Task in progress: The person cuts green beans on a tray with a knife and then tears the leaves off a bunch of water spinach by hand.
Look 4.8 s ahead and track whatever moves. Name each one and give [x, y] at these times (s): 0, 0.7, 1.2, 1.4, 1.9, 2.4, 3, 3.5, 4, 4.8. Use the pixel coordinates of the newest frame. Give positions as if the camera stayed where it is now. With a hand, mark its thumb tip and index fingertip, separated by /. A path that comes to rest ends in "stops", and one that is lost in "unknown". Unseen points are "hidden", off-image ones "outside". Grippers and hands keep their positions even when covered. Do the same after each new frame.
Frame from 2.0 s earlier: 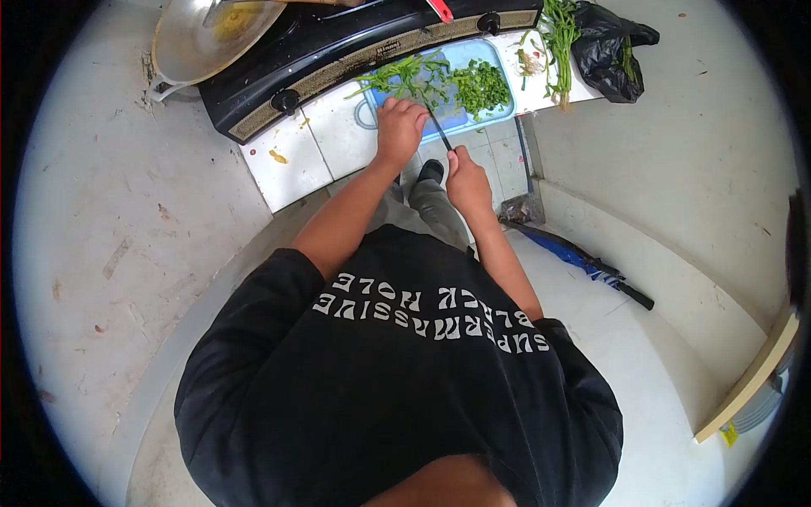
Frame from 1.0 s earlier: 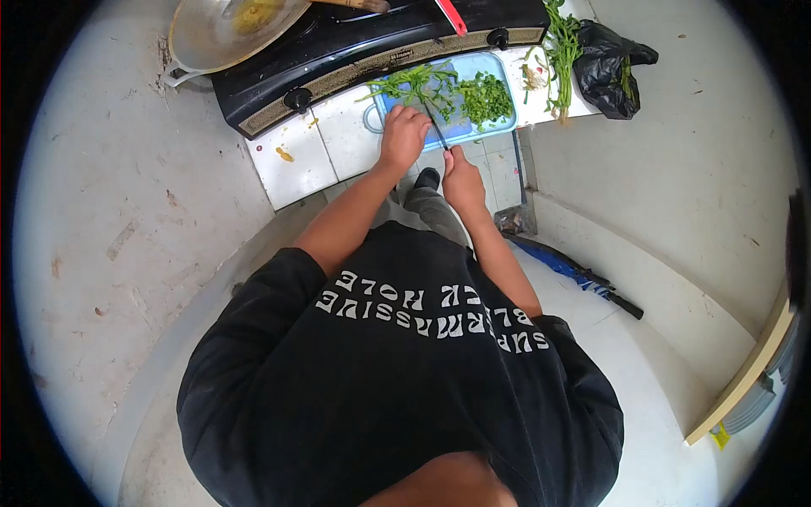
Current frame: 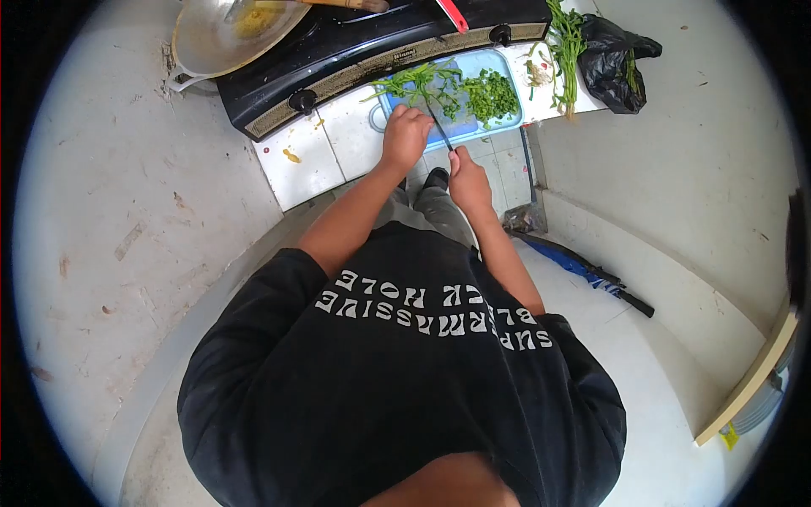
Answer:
kitchen knife: [441, 131] [452, 143] [438, 134] [445, 149] [443, 143] [439, 142] [436, 143] [440, 150] [433, 144] [431, 146]
left hand: [430, 125]/[430, 124] [428, 126]/[428, 123] [428, 126]/[426, 123] [427, 126]/[423, 124] [424, 127]/[423, 124] [423, 127]/[422, 124] [422, 129]/[421, 125] [422, 127]/[420, 126] [416, 131]/[416, 127] [416, 137]/[415, 132]

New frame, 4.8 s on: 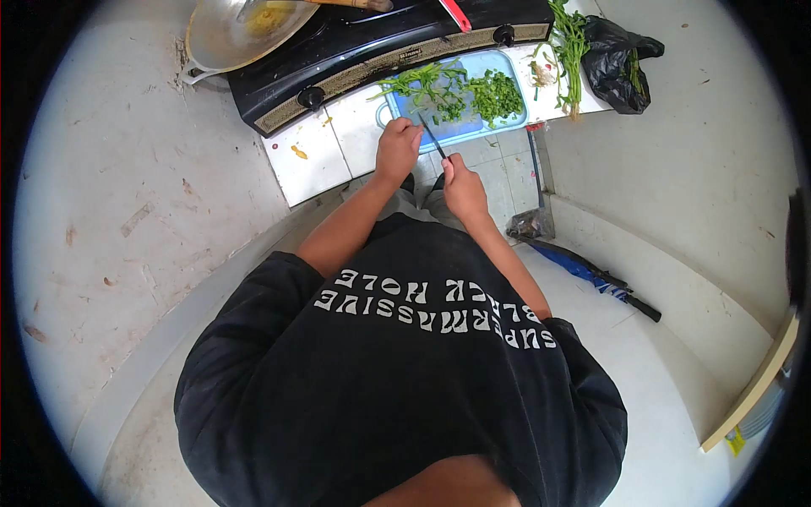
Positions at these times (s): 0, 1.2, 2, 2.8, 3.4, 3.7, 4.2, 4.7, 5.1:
kitchen knife: [436, 143] [431, 144] [447, 149] [471, 127] [485, 132] [505, 126] [517, 110] [524, 106] [517, 103]
small bunch of chopped greens: [445, 109] [443, 109] [445, 110] [469, 100] [479, 100] [487, 99] stops
left hand: [422, 134]/[421, 130] [417, 129]/[404, 127] [421, 127]/[399, 131] [413, 135]/[402, 129] [425, 124]/[417, 113] [457, 100]/[465, 85] [452, 91]/[448, 90] [437, 94]/[432, 91] [408, 88]/[404, 85]
right hand: [446, 161]/[449, 164] [441, 163]/[447, 168] [456, 168]/[459, 174] [480, 148]/[483, 151] [496, 149]/[496, 152] [514, 140]/[513, 143] [527, 124]/[525, 125] stops

